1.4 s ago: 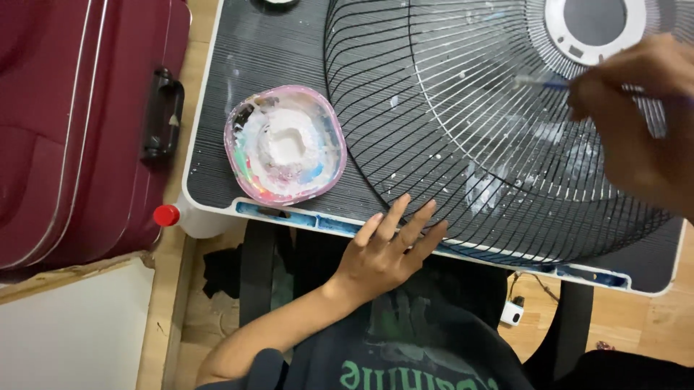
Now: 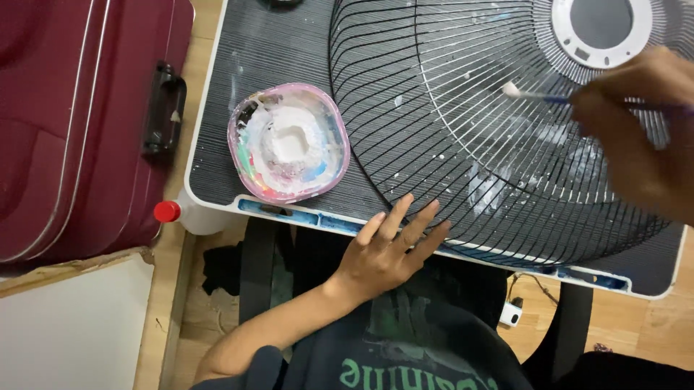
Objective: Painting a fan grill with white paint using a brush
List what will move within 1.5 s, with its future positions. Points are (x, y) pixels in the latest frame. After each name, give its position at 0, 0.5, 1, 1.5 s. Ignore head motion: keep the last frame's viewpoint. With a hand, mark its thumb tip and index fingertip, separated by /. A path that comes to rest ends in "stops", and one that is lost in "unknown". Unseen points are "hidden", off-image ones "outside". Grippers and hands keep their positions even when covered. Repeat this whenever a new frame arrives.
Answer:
right hand: (590, 86)/(584, 106) (582, 94)/(577, 113) (576, 97)/(569, 121) (585, 95)/(579, 124)

